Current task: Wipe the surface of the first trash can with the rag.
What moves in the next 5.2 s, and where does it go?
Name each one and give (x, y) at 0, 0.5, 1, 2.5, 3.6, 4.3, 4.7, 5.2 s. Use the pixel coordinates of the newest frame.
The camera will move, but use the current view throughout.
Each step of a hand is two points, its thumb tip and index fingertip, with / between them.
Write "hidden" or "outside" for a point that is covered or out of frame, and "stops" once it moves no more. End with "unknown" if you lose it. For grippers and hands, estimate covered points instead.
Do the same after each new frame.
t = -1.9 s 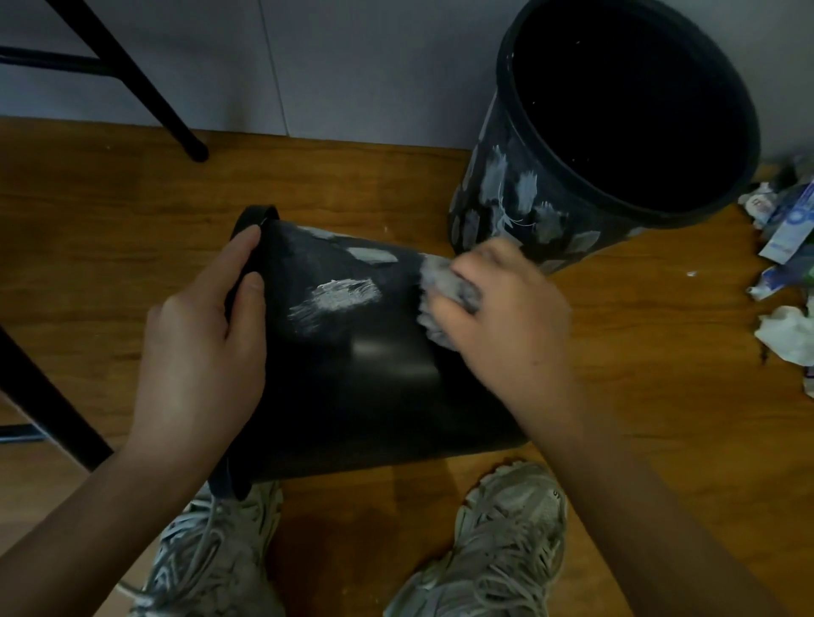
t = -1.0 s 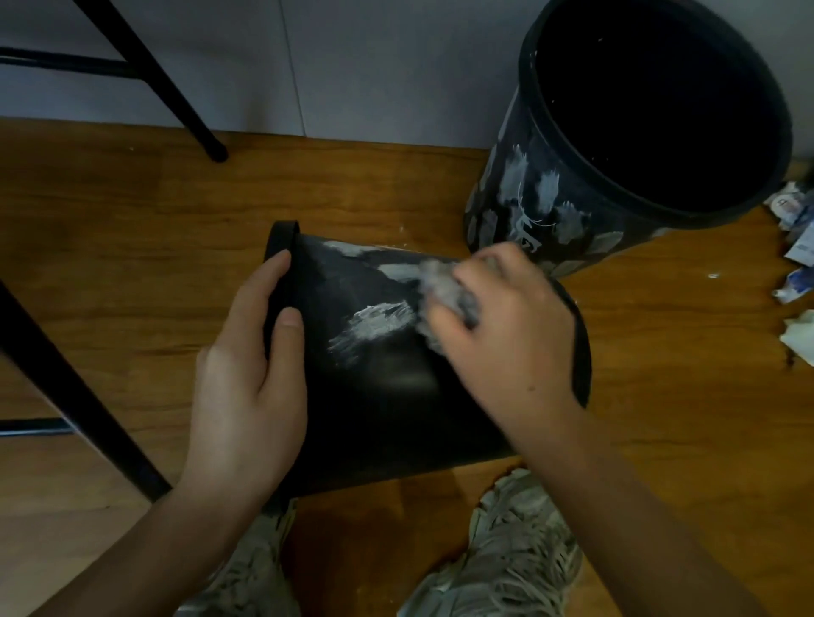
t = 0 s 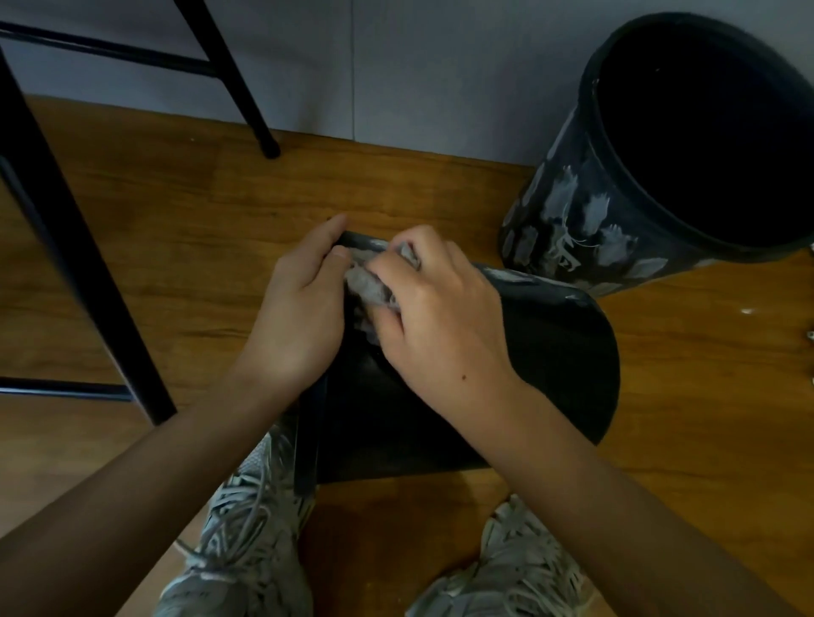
black trash can with white smears: (455, 363) (455, 365) (457, 355) (451, 373) (453, 359) (429, 337) stops
gray rag: (375, 288) (373, 295) (353, 424) (601, 351) (605, 366) (574, 363) (567, 366) (562, 371)
left hand: (336, 240)/(346, 205) (332, 250)/(344, 213) (338, 232)/(348, 198) (338, 268)/(345, 224) (337, 299)/(335, 229) (318, 246)/(341, 199) (327, 213)/(339, 181) (321, 222)/(326, 184)
right hand: (379, 292)/(373, 276) (381, 304)/(376, 286) (347, 414)/(346, 399) (595, 345)/(606, 336) (596, 354)/(603, 345) (568, 354)/(577, 341) (558, 362)/(568, 346) (551, 375)/(562, 352)

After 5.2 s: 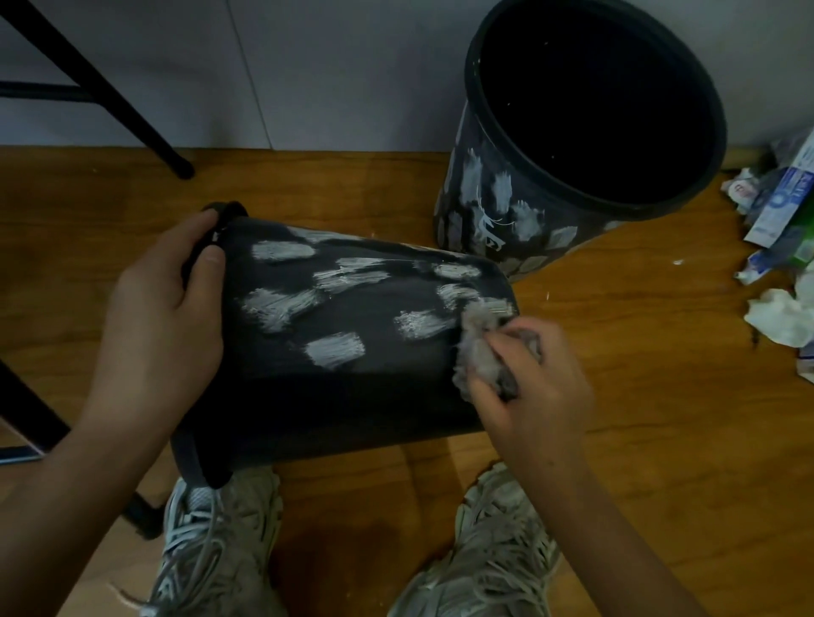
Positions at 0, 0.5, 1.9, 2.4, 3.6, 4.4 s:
gray rag: (488, 352) (523, 348) (421, 306) (411, 331) (394, 318) (441, 318)
right hand: (476, 358)/(487, 333) (510, 348)/(520, 331) (414, 309)/(420, 287) (409, 330)/(414, 314) (392, 319)/(398, 305) (430, 317)/(441, 304)

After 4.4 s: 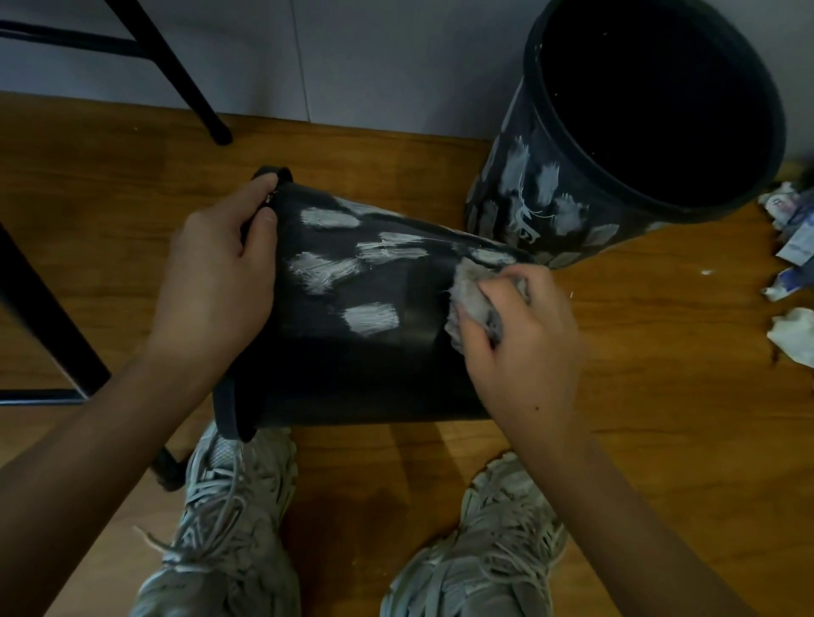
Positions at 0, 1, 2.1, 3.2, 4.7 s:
gray rag: (478, 303) (400, 304) (370, 312) (294, 315) (316, 292)
right hand: (469, 301)/(478, 289) (395, 303)/(404, 288) (354, 320)/(371, 312) (297, 311)/(295, 299) (321, 289)/(316, 272)

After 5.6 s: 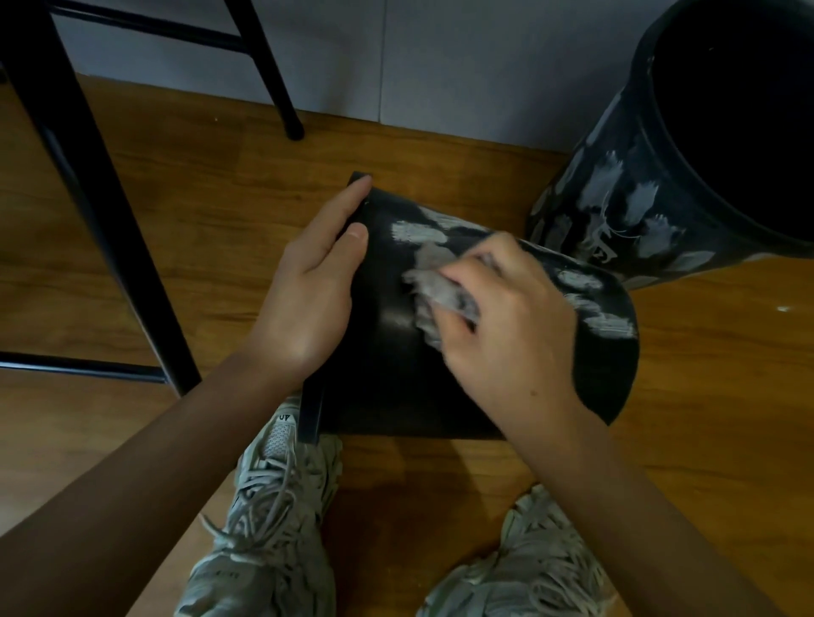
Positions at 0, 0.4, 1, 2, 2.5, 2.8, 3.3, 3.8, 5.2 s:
black trash can with white smears: (468, 321) (470, 320) (476, 324) (456, 321) stops
gray rag: (441, 293) (392, 271) (588, 331) (592, 335) (560, 323) (595, 325) (600, 325) (615, 330) (534, 341)
left hand: (356, 225)/(368, 176) (355, 223)/(367, 176) (368, 222)/(368, 169) (365, 192)/(375, 153) (350, 198)/(358, 161) (353, 204)/(361, 164) (353, 207)/(362, 164) (355, 208)/(361, 162) (350, 214)/(358, 175)
right hand: (434, 293)/(440, 281) (393, 282)/(388, 263) (582, 320)/(590, 303) (592, 326)/(594, 310) (559, 325)/(558, 305) (584, 317)/(587, 309) (588, 314)/(593, 309) (604, 321)/(614, 314) (531, 344)/(537, 320)

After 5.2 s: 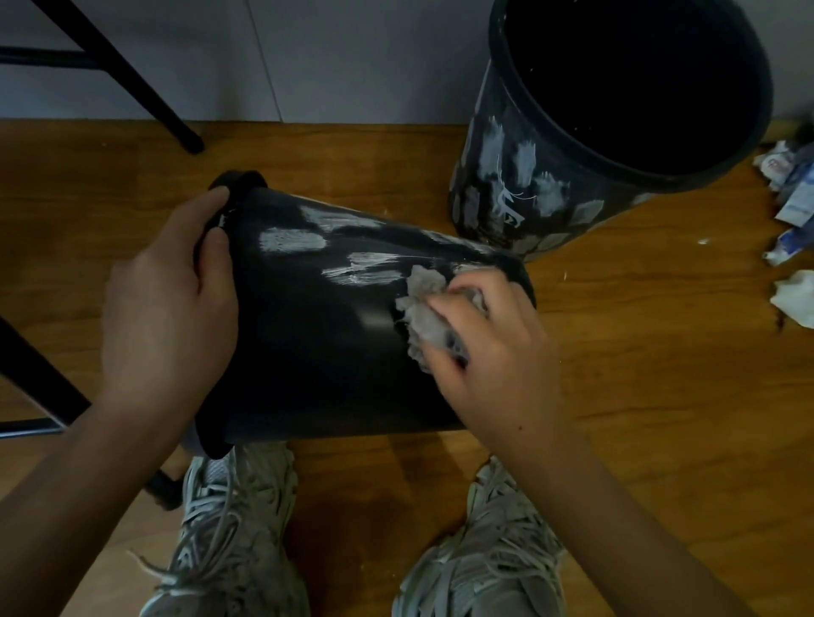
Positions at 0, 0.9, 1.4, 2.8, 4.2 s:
gray rag: (434, 318) (477, 298) (489, 297) (469, 280) (457, 324)
left hand: (210, 223)/(216, 180) (217, 231)/(224, 181) (217, 235)/(221, 185) (448, 314)/(456, 271) (253, 202)/(211, 139)
right hand: (428, 322)/(436, 296) (459, 299)/(472, 264) (498, 276)/(484, 251) (495, 293)/(472, 175) (486, 329)/(442, 289)

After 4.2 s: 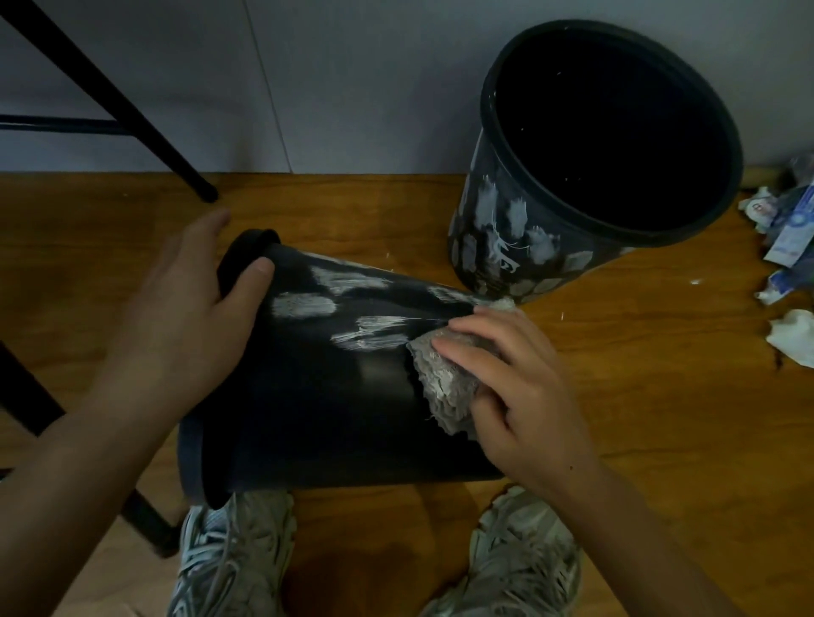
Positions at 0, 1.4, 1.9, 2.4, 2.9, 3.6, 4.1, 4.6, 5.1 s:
black trash can with white smears: (359, 371) (356, 370) (354, 369) (355, 369) (356, 368) (357, 370) (370, 376) (392, 378) (390, 376)
gray rag: (454, 371) (490, 370) (492, 368) (462, 350) (451, 351) (446, 360) (448, 344) (427, 340) (372, 376)
left hand: (264, 259)/(228, 203) (253, 273)/(235, 224) (254, 276)/(238, 233) (253, 275)/(240, 232) (253, 281)/(245, 232) (251, 278)/(229, 225) (259, 290)/(257, 232) (270, 314)/(258, 252) (271, 314)/(261, 258)
right hand: (482, 377)/(439, 338) (523, 392)/(504, 391) (514, 395)/(499, 384) (502, 320)/(489, 299) (429, 381)/(438, 349) (436, 389)/(435, 311) (440, 354)/(448, 301) (421, 346)/(425, 301) (373, 383)/(368, 344)

